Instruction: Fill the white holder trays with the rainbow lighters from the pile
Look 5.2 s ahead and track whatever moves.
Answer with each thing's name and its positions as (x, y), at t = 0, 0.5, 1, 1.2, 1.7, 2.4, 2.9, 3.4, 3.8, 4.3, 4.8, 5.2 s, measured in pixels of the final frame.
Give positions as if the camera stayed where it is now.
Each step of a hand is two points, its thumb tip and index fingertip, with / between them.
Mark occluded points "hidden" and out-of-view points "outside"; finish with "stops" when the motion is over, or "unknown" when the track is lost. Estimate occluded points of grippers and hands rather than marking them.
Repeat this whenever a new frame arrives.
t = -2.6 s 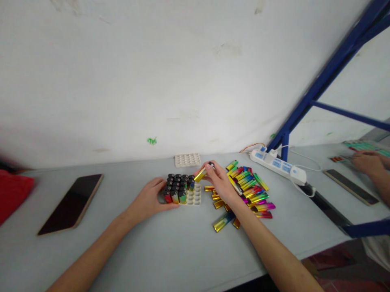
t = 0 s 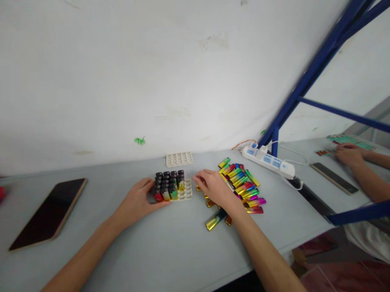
silver and gold lighter: hidden (226, 178) (210, 161) (201, 168) (197, 175) (199, 179) (190, 186) (184, 187) stops
green and gold lighter: (224, 163) (224, 163) (224, 163) (224, 163) (224, 163) (224, 163) (224, 163) (224, 163) (224, 163) (226, 161) (210, 152) (199, 167)
right hand: (192, 177)/(194, 182) (222, 180)/(218, 175) (206, 159)/(210, 161) (200, 168)/(204, 164) (186, 173)/(192, 181) (189, 177)/(199, 188) (185, 181)/(194, 190) (181, 191)/(184, 192) (182, 188)/(186, 189) (219, 163)/(224, 154) (202, 157)/(206, 146) (191, 171)/(196, 159)

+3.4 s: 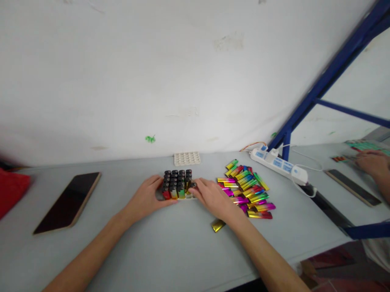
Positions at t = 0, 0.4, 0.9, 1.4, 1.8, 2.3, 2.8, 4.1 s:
green and gold lighter: (232, 164) (232, 164) (233, 162) (218, 153) (206, 167) (209, 170) (208, 177) (188, 193)
right hand: (188, 190)/(191, 191) (189, 187)/(193, 188) (227, 164)/(232, 155) (210, 157)/(214, 146) (199, 171)/(204, 158) (199, 165)/(203, 177) (196, 176)/(204, 184) (196, 177)/(204, 186)

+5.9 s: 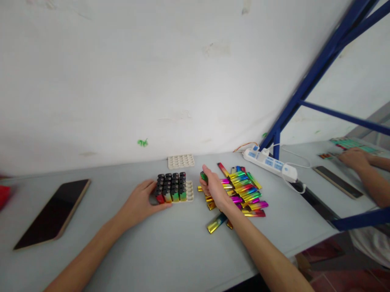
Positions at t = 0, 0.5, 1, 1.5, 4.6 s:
dark green and gold lighter: (204, 177) (199, 178) (198, 176) (191, 184) (189, 181)
red and gold lighter: (223, 170) (223, 170) (223, 170) (223, 170) (188, 188)
right hand: (199, 163)/(206, 182) (196, 164)/(194, 182) (193, 173)/(195, 174) (189, 183)/(190, 181) (185, 194)/(194, 197)

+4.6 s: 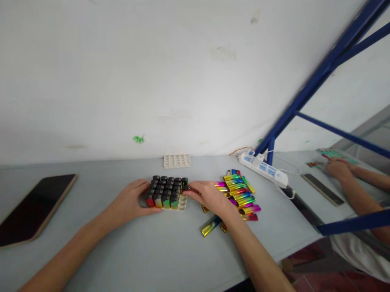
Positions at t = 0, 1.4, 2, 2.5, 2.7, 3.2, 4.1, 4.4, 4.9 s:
magenta and gold lighter: hidden (203, 176) (207, 179) (205, 179) (203, 179) (194, 183) (186, 189) stops
dark red and gold lighter: hidden hidden hidden hidden hidden hidden (201, 191) (202, 190) (206, 176)
right hand: (181, 195)/(189, 199) (196, 172)/(203, 181) (195, 171)/(204, 188) (196, 175)/(198, 184) (193, 173)/(196, 182) (187, 184)/(188, 182) (195, 185)/(196, 181) (199, 190)/(201, 189) (201, 169)/(206, 178)

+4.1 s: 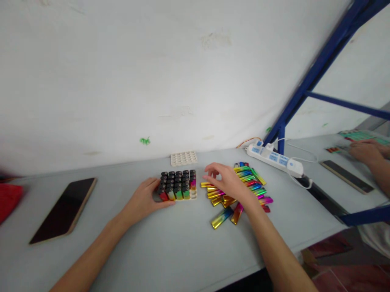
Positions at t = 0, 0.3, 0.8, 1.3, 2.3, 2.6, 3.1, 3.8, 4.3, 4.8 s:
dark red and gold lighter: (208, 185) (209, 184) (212, 170) (211, 171) (200, 180) (197, 186) (196, 187) stops
bright green and gold lighter: hidden hidden hidden hidden hidden hidden hidden (238, 164) (233, 170) (221, 168)
right hand: (201, 179)/(202, 176) (207, 184)/(209, 183) (205, 164)/(212, 172) (198, 165)/(208, 178) (191, 180)/(196, 187) (188, 189)/(191, 187) (184, 195)/(193, 191) (231, 161)/(228, 161) (230, 169)/(231, 165) (228, 167)/(225, 165)

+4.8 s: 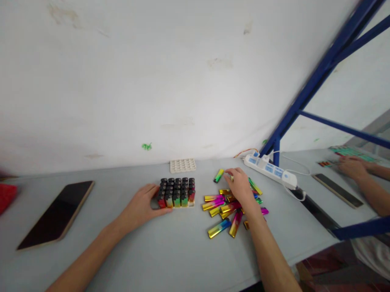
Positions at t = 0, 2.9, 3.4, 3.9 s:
bright green and gold lighter: (219, 176) (199, 199) (192, 200) (191, 200)
right hand: (226, 176)/(223, 173) (186, 207)/(198, 204) (196, 189)/(208, 197) (192, 172)/(187, 168)

